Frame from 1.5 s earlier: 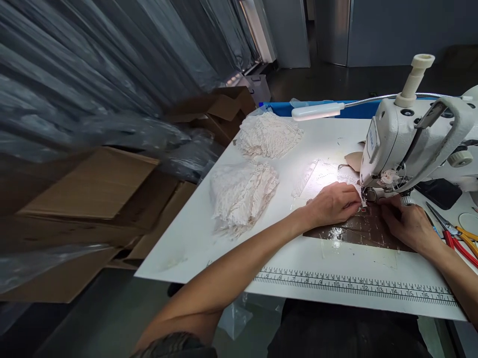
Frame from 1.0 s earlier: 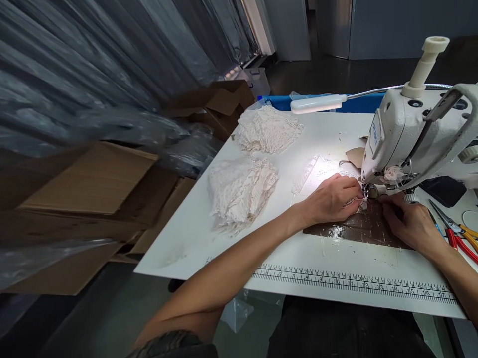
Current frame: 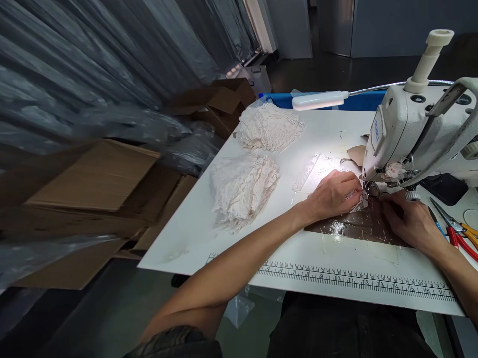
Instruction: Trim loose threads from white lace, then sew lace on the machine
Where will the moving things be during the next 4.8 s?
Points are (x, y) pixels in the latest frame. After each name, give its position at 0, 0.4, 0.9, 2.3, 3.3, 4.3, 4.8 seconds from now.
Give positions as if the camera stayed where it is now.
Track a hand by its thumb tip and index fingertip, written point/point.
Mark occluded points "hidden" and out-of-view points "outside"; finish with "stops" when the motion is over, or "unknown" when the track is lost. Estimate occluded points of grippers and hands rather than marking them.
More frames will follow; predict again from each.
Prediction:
white lace piece: (354, 185) (353, 178) (353, 180) (352, 179) (353, 179) (352, 179) (349, 193)
blue-handled scissors: (437, 221) (437, 221) (437, 221) (388, 218) (369, 194) (368, 192) (396, 196)
left hand: (360, 190)/(359, 195) (366, 199)/(360, 203) (360, 207)/(360, 208) (362, 197)/(364, 183) (357, 195)/(365, 179) (357, 196)/(364, 172) (348, 183)/(347, 182)
right hand: (385, 202)/(378, 202) (384, 202)/(377, 201) (377, 208)/(366, 200) (383, 216)/(384, 216) (364, 193)/(370, 194) (363, 190)/(369, 192) (395, 212)/(400, 212)

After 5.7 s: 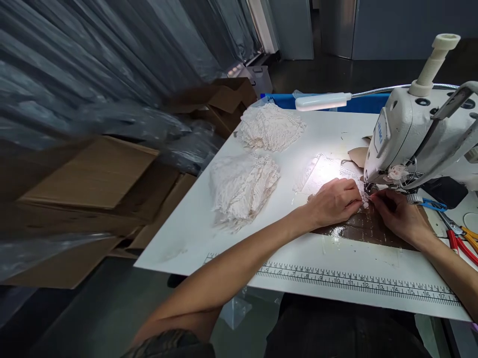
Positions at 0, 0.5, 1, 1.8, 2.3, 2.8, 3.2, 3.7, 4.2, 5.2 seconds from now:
blue-handled scissors: (432, 205) (432, 205) (432, 205) (432, 205) (432, 205) (432, 205) (432, 205) (432, 205) (432, 205) (393, 211)
left hand: (361, 200)/(357, 204) (358, 199)/(357, 202) (363, 196)/(361, 198) (364, 199)/(359, 204) (362, 203)/(360, 207) (360, 211)/(361, 210) (360, 213)/(361, 211) (362, 206)/(361, 210) (350, 204)/(359, 216) (364, 195)/(364, 183)
right hand: (372, 197)/(370, 200) (373, 195)/(370, 198) (372, 198)/(368, 199) (383, 209)/(369, 206) (381, 208)/(366, 201) (388, 203)/(370, 199) (387, 205)/(371, 200) (386, 205)/(372, 201) (387, 209)/(372, 208) (384, 212)/(382, 209)

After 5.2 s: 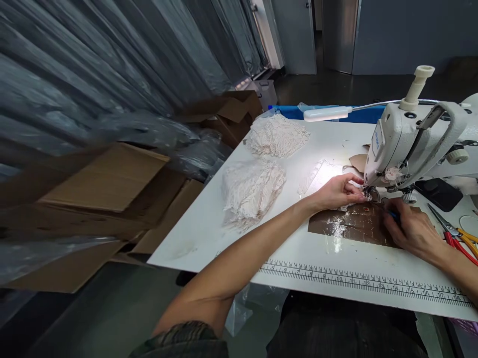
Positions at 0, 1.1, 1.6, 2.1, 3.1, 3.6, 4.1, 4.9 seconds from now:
blue-handled scissors: (391, 212) (371, 195) (367, 196) (385, 198) (427, 204) stops
left hand: (364, 198)/(364, 186) (363, 199)/(360, 184) (363, 201)/(362, 183) (363, 210)/(350, 205) (366, 203)/(364, 207) (365, 207)/(364, 207) (364, 202)/(362, 206) (362, 213)/(359, 211)
right hand: (383, 213)/(382, 211) (370, 198)/(375, 204) (362, 195)/(370, 200) (383, 206)/(390, 215) (385, 206)/(380, 211) (386, 206)/(381, 210) (388, 207)/(379, 208) (378, 213)/(365, 204)

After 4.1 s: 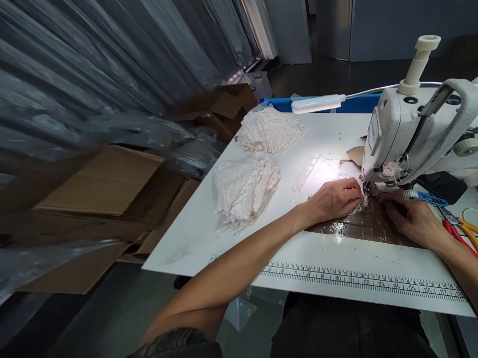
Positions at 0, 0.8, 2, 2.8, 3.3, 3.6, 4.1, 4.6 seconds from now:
left hand: (362, 199)/(360, 203) (360, 210)/(358, 208) (361, 213)/(360, 208) (358, 209)/(360, 208) stops
right hand: (387, 203)/(379, 204) (377, 209)/(364, 199) (382, 206)/(366, 199) (377, 213)/(363, 205) (376, 213)/(362, 204) (374, 210)/(362, 201) (373, 210)/(363, 198) (388, 187)/(379, 200)

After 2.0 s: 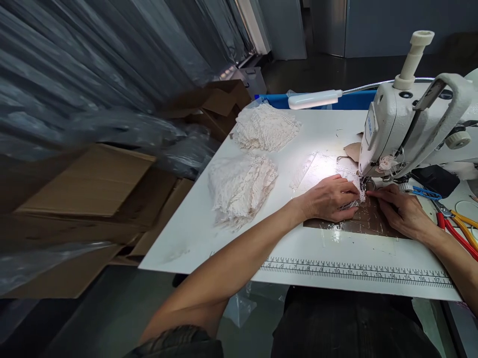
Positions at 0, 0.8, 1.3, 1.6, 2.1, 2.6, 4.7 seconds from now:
white lace piece: (350, 179) (350, 177) (349, 176) (347, 173) (347, 172) (346, 171) (342, 173)
left hand: (358, 208)/(357, 203) (356, 204)/(357, 203) (355, 204)/(354, 204) (356, 205)/(355, 201) (357, 205)/(357, 195) (358, 204)/(356, 193) (216, 178)/(219, 187)
right hand: (379, 200)/(363, 194) (374, 207)/(360, 200) (373, 207)/(359, 199) (371, 205)/(359, 196) (369, 204)/(361, 193) (384, 182)/(375, 195) unknown

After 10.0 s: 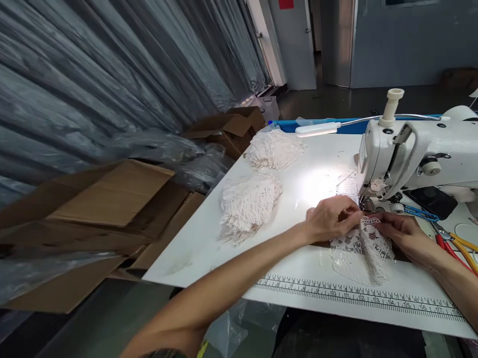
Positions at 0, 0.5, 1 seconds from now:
white lace piece: (362, 247) (357, 236) (361, 235)
left hand: (359, 210)/(356, 210) (360, 213)/(354, 208) (364, 234)/(374, 223)
right hand: (371, 221)/(362, 222) (368, 226)/(365, 223) (393, 211)/(384, 205)

